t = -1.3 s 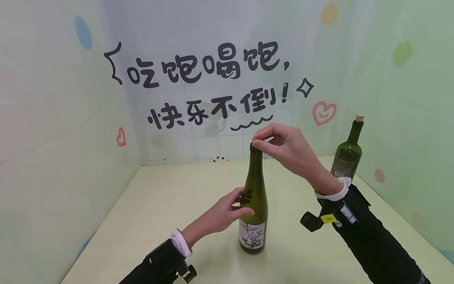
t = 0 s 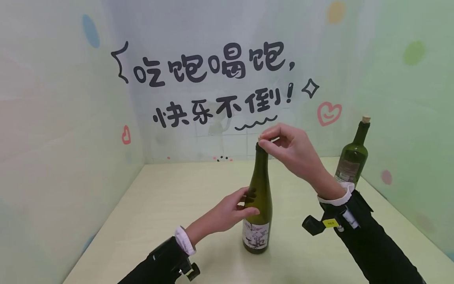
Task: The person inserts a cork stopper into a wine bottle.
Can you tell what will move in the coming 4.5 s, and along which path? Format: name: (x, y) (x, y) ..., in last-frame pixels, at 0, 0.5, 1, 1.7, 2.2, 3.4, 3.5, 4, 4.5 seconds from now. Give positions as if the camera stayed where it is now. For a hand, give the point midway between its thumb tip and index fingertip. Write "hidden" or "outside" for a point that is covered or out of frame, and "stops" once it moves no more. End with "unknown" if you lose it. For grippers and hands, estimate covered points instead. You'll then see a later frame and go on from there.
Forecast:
green wine bottle with white floral label: (258, 204) (258, 204) (257, 203) (257, 203) (259, 201) (269, 198) (271, 196) (284, 187) (293, 180)
tan cork stopper: (262, 140) (263, 140) (263, 139) (263, 139) (264, 140) (276, 136) (278, 134) (293, 128) (305, 122)
left hand: (254, 197) (252, 195) (237, 191) (205, 186) (184, 191) (165, 196) (164, 196) (158, 197) unknown
right hand: (256, 142) (257, 145) (259, 150) (253, 183) (254, 194) (264, 194) (266, 193) (278, 184) (288, 176)

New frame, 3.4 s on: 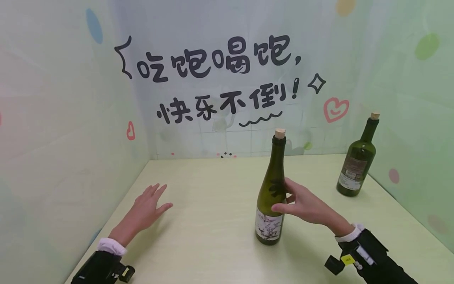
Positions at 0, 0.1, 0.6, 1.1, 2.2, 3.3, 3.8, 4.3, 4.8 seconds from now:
green wine bottle with white floral label: (272, 196) (275, 195) (288, 186) (298, 179) (311, 158) (312, 149) stops
tan cork stopper: (280, 133) (283, 132) (299, 125) (311, 119) (323, 106) (324, 99) stops
right hand: (267, 193) (269, 191) (282, 182) (293, 174) (306, 155) (308, 146) stops

